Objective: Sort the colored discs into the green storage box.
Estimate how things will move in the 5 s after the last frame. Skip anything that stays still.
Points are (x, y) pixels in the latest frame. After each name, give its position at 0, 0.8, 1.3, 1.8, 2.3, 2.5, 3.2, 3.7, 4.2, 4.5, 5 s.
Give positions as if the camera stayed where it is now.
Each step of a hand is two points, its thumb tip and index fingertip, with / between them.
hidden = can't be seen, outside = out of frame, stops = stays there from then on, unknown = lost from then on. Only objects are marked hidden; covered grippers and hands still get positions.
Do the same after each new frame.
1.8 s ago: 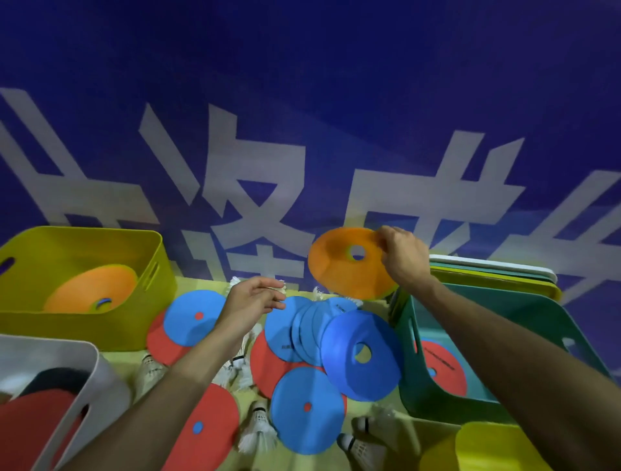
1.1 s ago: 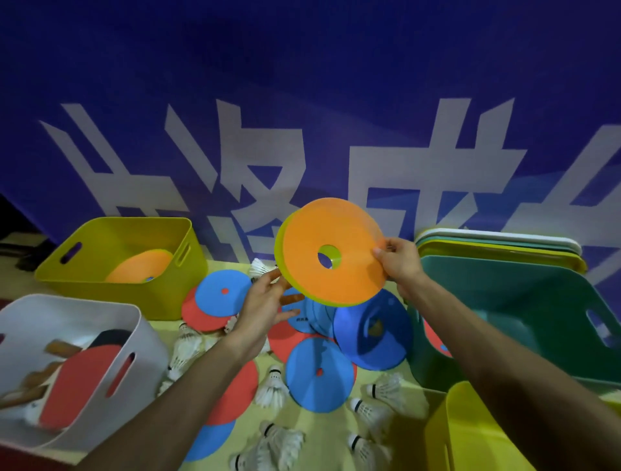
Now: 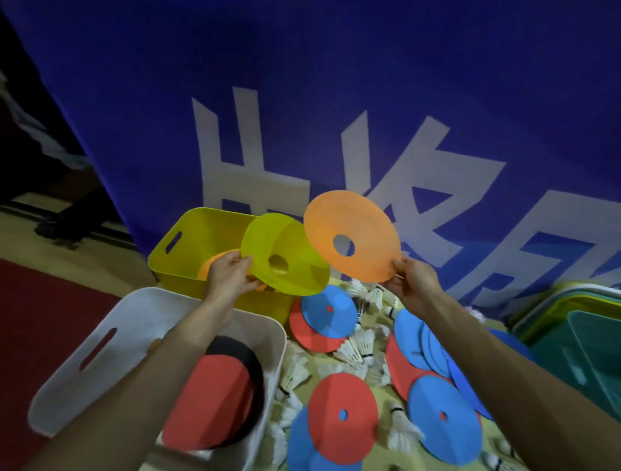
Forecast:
orange saucer cone: (350, 237) (303, 238) (253, 250) (223, 268) stops
yellow saucer cone: (283, 255) (230, 267) (226, 275) hidden hidden hidden hidden hidden hidden hidden hidden
blue saucer cone: (495, 369) (495, 369) (495, 369) (495, 369) (494, 374) (490, 373) (482, 376) (433, 309) (333, 242) (269, 237) (241, 269)
left hand: (249, 258)/(250, 252) (210, 258)/(209, 247) (193, 249)/(200, 235) (307, 279)/(319, 266) (400, 329)/(417, 319) (421, 350)/(437, 340) (424, 380)/(432, 367) (386, 316)/(392, 303) (272, 285)/(285, 281) (208, 274)/(219, 272) (224, 274)/(234, 270)
right hand: (395, 267)/(385, 264) (327, 256)/(325, 248) (276, 247)/(283, 245) (388, 302)/(382, 295) (516, 356)/(511, 346) (512, 362)/(509, 342) (505, 334)/(493, 323) (497, 292)/(487, 283) (379, 253)/(371, 247) (298, 240)/(298, 236) (309, 274)/(307, 271)

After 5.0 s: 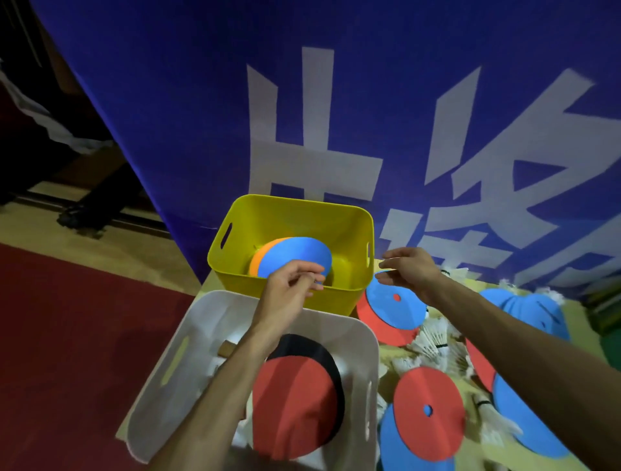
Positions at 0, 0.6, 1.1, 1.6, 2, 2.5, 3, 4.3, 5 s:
flat red disc: (428, 412) (428, 412) (428, 412) (427, 410) (434, 409) (465, 396) (484, 386) outside outside
flat blue disc: (412, 447) (412, 447) (412, 447) (412, 447) (415, 453) (416, 444) (429, 448) outside outside
left hand: (308, 276)/(323, 272) (426, 347)/(448, 348) (430, 427)/(442, 419) (418, 462)/(421, 443) (421, 444)/(428, 439) (410, 447)/(394, 416) (415, 425)/(412, 413) outside outside
right hand: (387, 266)/(382, 262) (465, 341)/(460, 335) (479, 405)/(468, 395) (459, 411)/(457, 383) (472, 394)/(458, 386) (490, 378)/(480, 373) (517, 366)/(497, 355) outside outside

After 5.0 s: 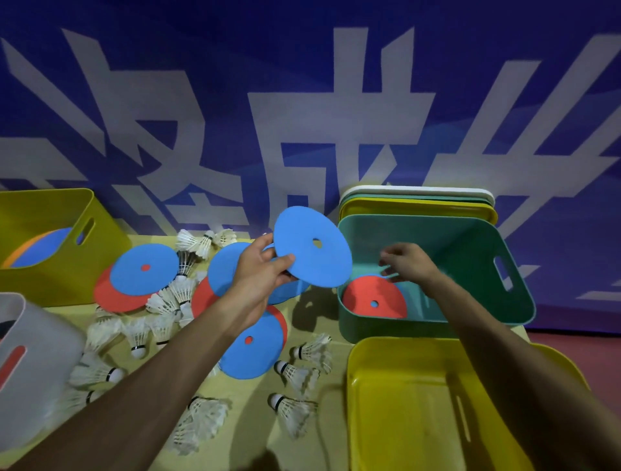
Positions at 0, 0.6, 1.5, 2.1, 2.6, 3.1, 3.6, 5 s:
flat blue disc: (313, 246) (379, 243) (366, 297) stops
flat blue disc: (249, 342) (249, 342) (249, 342) (249, 342) (249, 342) (249, 341) (248, 348) (260, 279)
left hand: (294, 255)/(286, 235) (330, 257)/(328, 239) (287, 272)/(294, 260) (211, 289)/(219, 278) (156, 316)/(164, 307) (139, 321)/(149, 313) (165, 328)/(176, 319) (202, 268)/(207, 269)
right hand: (384, 256)/(380, 261) (412, 243)/(411, 229) (403, 268)/(403, 262) (290, 241)/(284, 237) (255, 326)/(266, 312) (259, 336)/(276, 313) (274, 339)/(284, 322) (295, 250)/(294, 245)

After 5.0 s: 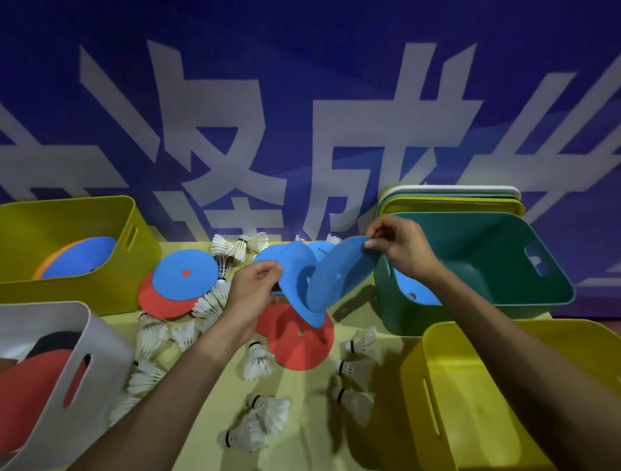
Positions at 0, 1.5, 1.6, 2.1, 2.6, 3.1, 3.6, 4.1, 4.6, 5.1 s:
flat blue disc: (343, 273) (445, 292) (445, 292) (445, 292) hidden hidden hidden hidden hidden hidden
flat blue disc: (302, 283) (396, 247) (407, 247) (442, 243) (419, 286) stops
flat red disc: (300, 336) (300, 336) (300, 336) (300, 336) (300, 336) (300, 336) (300, 336) (300, 336) (302, 336) (303, 322)
left hand: (280, 265)/(287, 266) (376, 255)/(370, 241) (387, 253)/(380, 239) (393, 260)/(391, 251) (357, 270)/(361, 264) (344, 277)/(349, 270) (268, 297)/(274, 289) (218, 313)/(224, 306) (228, 311)/(239, 302) (245, 305)/(248, 297)
right hand: (365, 246)/(369, 240) (448, 244)/(438, 253) (450, 241)/(440, 248) (484, 249)/(481, 235) (449, 277)/(450, 271) (437, 246)/(428, 243) (335, 262)/(327, 258) (309, 324)/(324, 310) (302, 333)/(331, 308) (315, 308)/(316, 297)

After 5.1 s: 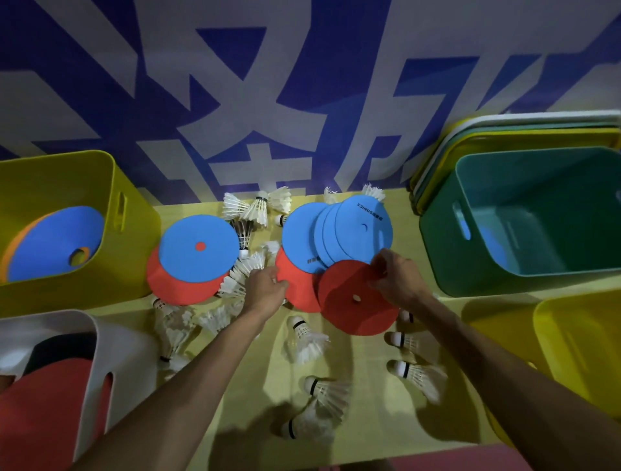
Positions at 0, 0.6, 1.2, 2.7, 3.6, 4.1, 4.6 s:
flat red disc: (357, 297) (365, 292) (364, 288) (552, 171) (509, 249) (558, 261) (558, 261)
flat red disc: (301, 282) (308, 283) (310, 278) (414, 197) (454, 209) (526, 192) (555, 195)
left hand: (286, 283)/(284, 270) (294, 275)/(288, 280) (298, 270)/(290, 269) (396, 222)/(398, 196) (457, 235)/(449, 205) (525, 227)/(521, 195) (517, 226)/(513, 204)
right hand: (371, 281)/(372, 268) (379, 275)/(377, 268) (380, 267)/(375, 260) (592, 145)/(593, 139) (533, 224)/(523, 226) (582, 200)/(560, 194) (610, 198)/(604, 177)

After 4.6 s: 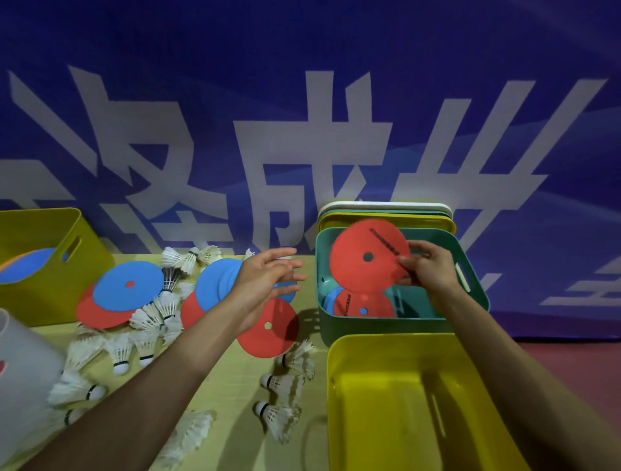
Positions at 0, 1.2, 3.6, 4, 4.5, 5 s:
flat red disc: (369, 256) (357, 302) stops
flat red disc: (268, 327) (268, 327) (272, 332) (261, 324) (245, 269) (353, 248)
flat blue disc: (272, 283) (272, 283) (254, 275) (202, 279) (182, 262) (259, 242)
left hand: (291, 266)/(295, 252) (221, 283)/(228, 273) (232, 274)/(227, 274) (182, 283)/(179, 282) (161, 276)/(155, 264) (238, 258)/(234, 243)
right hand: (400, 259)/(400, 245) (301, 245)/(300, 238) (280, 323)/(282, 310) (275, 307)/(283, 298) (261, 249)/(262, 244) (381, 239)/(374, 236)

